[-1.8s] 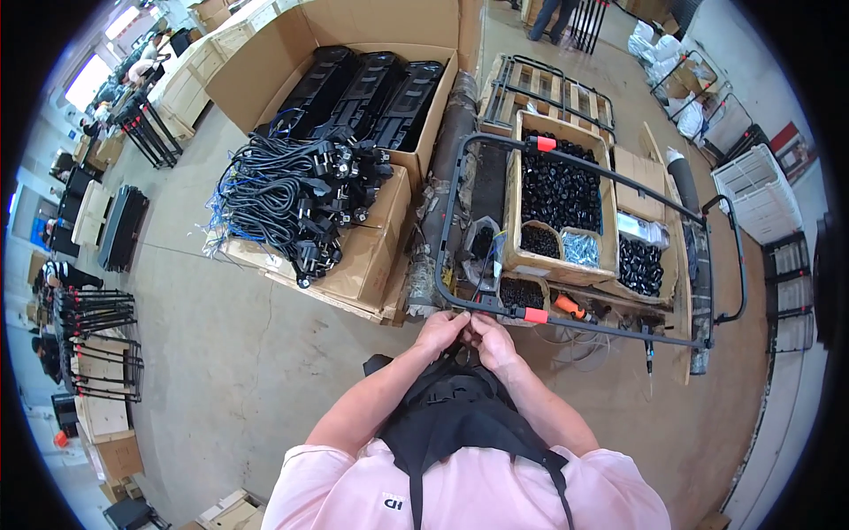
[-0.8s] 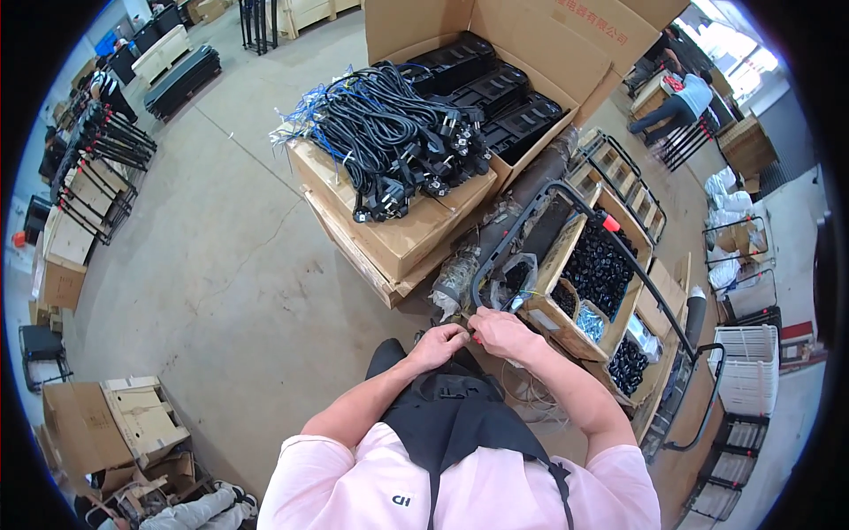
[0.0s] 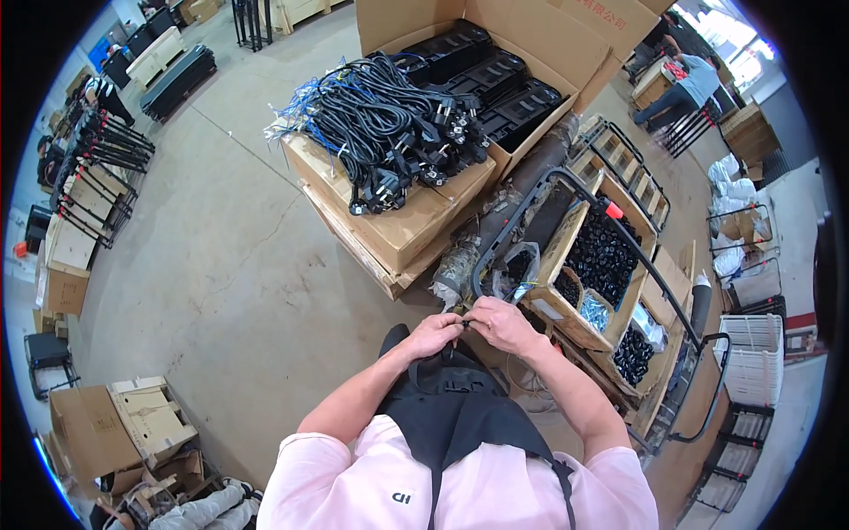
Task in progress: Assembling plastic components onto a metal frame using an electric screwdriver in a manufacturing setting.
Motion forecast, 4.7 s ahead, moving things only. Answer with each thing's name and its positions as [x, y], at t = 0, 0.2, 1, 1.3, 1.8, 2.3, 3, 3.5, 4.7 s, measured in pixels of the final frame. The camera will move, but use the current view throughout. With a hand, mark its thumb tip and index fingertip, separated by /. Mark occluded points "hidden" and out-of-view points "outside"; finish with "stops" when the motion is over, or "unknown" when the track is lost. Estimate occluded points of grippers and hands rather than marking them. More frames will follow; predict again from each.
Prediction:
black power cord: [463, 321] [466, 321] [463, 323] [457, 328] [482, 328] [493, 332] [508, 341] [505, 338] [519, 308]
red-handled pliers: [495, 315] [495, 315] [495, 315] [495, 315] [492, 319] [510, 366] [521, 361] [527, 372] [512, 351]
left hand: [461, 328]/[462, 335] [461, 328]/[462, 335] [457, 329]/[457, 337] [458, 332]/[456, 340] [462, 330]/[462, 339] [466, 323]/[468, 332] [463, 321]/[466, 328] [469, 315]/[467, 325] [504, 298]/[488, 293]
right hand: [475, 326]/[472, 320] [474, 326]/[473, 322] [470, 336]/[471, 329] [467, 347]/[487, 338] [473, 326]/[487, 327] [469, 374]/[473, 371] [468, 369]/[487, 343] [473, 375]/[497, 340] [456, 343]/[483, 330]

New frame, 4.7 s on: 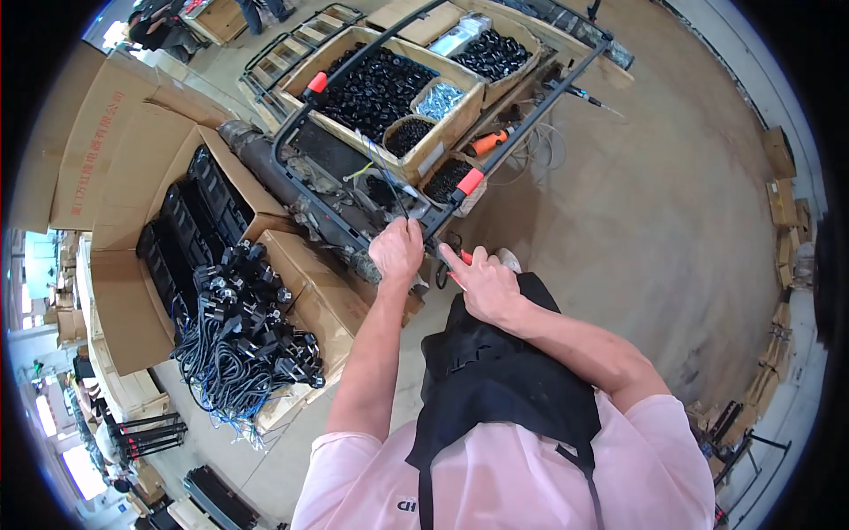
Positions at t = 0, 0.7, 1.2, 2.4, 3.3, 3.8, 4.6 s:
black metal frame with red clips: [431, 82] [431, 82] [431, 82] [439, 104] [433, 82] [427, 103] [408, 87]
black power cord: [414, 232] [406, 220] [407, 218] [429, 190] [429, 190] hidden hidden
red-handled pliers: [459, 262] [457, 270] [460, 264] [441, 235] stops
left hand: [412, 220]/[407, 236] [410, 223]/[403, 239] [406, 223]/[399, 239] [363, 242]/[339, 238] [339, 264]/[324, 263] [321, 224]/[301, 226] [194, 297]/[194, 302]
right hand: [460, 281]/[446, 250] [465, 293]/[445, 253] [472, 287]/[442, 264] [458, 249]/[457, 249] [534, 98]/[537, 103] [559, 87]/[560, 101] [612, 160]/[609, 166]

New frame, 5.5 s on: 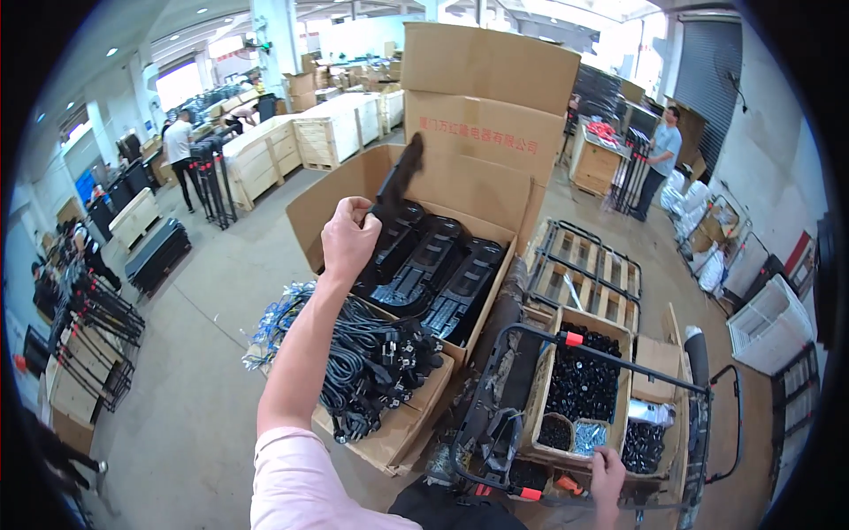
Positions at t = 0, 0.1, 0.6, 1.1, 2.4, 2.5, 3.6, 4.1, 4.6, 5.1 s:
black vented plastic cover: [395, 188] [405, 198] [523, 421] [532, 431] [493, 407] [494, 406] [493, 397] stops
orange powered screwdriver: [569, 485] [569, 485] [569, 485] [569, 485] [569, 485] [569, 485] [569, 485] [567, 488] [585, 490] [583, 524]
left hand: [367, 217]/[362, 208] [360, 223]/[358, 211] [474, 456]/[465, 447] [411, 462]/[422, 454] [456, 460]/[442, 441] [455, 460]/[442, 441] [527, 483]/[530, 471] [525, 495]/[524, 482] [527, 473]/[529, 478] [534, 461]/[538, 468]
right hand: [598, 457]/[595, 452] [583, 432]/[580, 425] [542, 421]/[535, 414] [552, 422]/[549, 413] [504, 406]/[500, 404] [503, 406]/[500, 404] outside [553, 481]/[547, 482] [578, 485]/[573, 486] [568, 519]/[569, 512]

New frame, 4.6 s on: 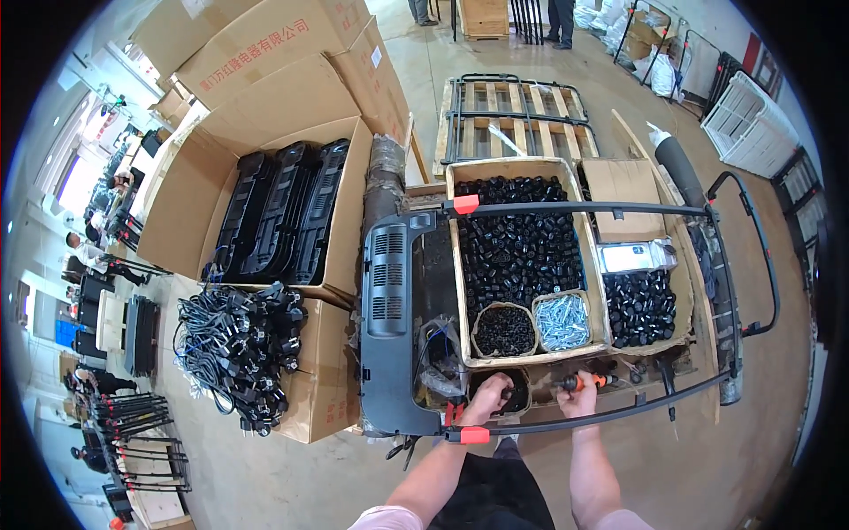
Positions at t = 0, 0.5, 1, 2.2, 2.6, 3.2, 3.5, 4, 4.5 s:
orange powered screwdriver: [586, 382] [590, 434] [596, 490] [471, 455] [393, 405] [349, 313] [346, 314] [340, 314] [345, 302]
handful of black screws: [505, 392] [508, 383] [488, 420] [438, 409] [412, 376] [426, 377] stops
left hand: [505, 379]/[510, 384] [502, 368]/[509, 375] [495, 406]/[502, 404] [424, 386]/[437, 389] [399, 353]/[412, 354] [414, 356]/[429, 354] [412, 356]/[428, 354] [421, 361]/[439, 353] [416, 355]/[429, 350]
right hand: [581, 371]/[576, 372] [577, 423]/[578, 411] [560, 474]/[578, 442] [467, 442]/[470, 411] [413, 403]/[416, 363] [363, 326]/[366, 289] [361, 325]/[363, 290] [359, 327]/[355, 301] [357, 319]/[354, 291]

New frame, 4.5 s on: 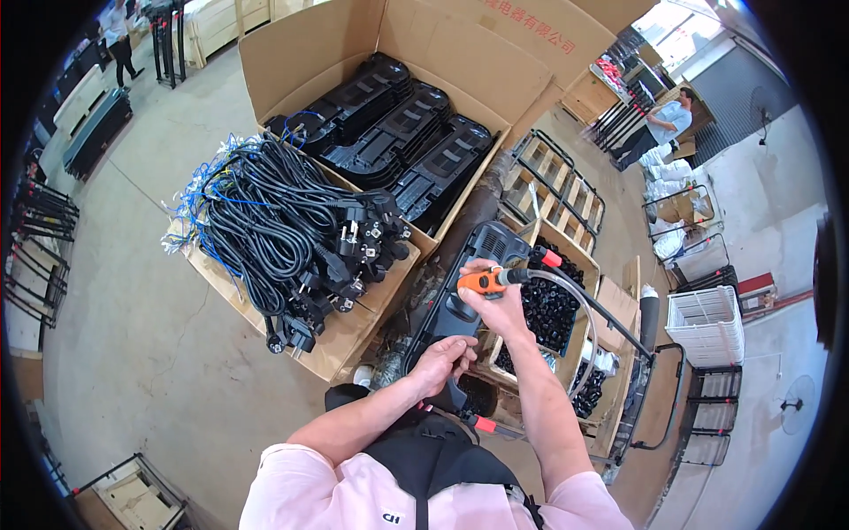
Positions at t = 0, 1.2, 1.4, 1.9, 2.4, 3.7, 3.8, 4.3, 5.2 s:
orange powered screwdriver: [484, 281] [535, 449] [526, 444] [496, 429] [487, 430] [488, 426] [480, 423] [464, 420] [487, 417]
handful of black screws: [460, 358] [464, 440] [461, 443] [448, 438] [435, 433] [433, 424] [432, 425] [427, 435] [414, 411]
left hand: [464, 342]/[474, 343] [464, 419]/[473, 424] [460, 424]/[472, 429] [453, 421]/[463, 425] [439, 412]/[449, 419] [429, 401]/[444, 409] [428, 403]/[443, 412] [430, 412]/[444, 419] [413, 383]/[423, 390]
right hand: [463, 293]/[470, 270] [515, 455]/[530, 430] [505, 448]/[519, 424] [476, 436]/[483, 415] [469, 437]/[473, 415] [464, 431]/[471, 405] [457, 429]/[464, 403] [443, 427]/[448, 407] [459, 420]/[471, 391]

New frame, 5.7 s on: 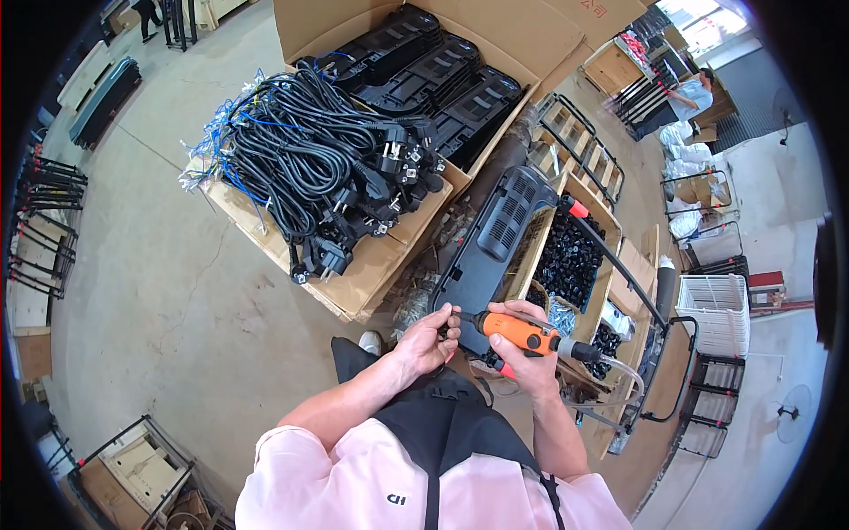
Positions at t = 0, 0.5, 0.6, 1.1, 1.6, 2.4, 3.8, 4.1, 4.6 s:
orange powered screwdriver: [523, 333] [514, 321] [511, 317] [494, 299] [491, 301] [518, 315] [603, 192] [596, 188] [592, 188]
handful of black screws: [443, 333] [443, 329] [444, 326] [447, 345] [440, 344] [432, 329] [543, 276] [535, 271] [536, 264]
left hand: [447, 307]/[457, 310] [444, 303]/[457, 305] [444, 301]/[459, 304] [451, 324]/[464, 329] [444, 321]/[457, 331] [436, 298]/[446, 308] [547, 257]/[555, 262] [534, 251]/[543, 257] [540, 243]/[546, 246]
right hand: [492, 341]/[508, 306] [485, 330]/[502, 295] [483, 324]/[500, 290] [469, 305]/[482, 275] [464, 309]/[470, 285] [488, 321]/[503, 286] [590, 194]/[594, 180] [583, 192]/[585, 178] [578, 193]/[580, 182]

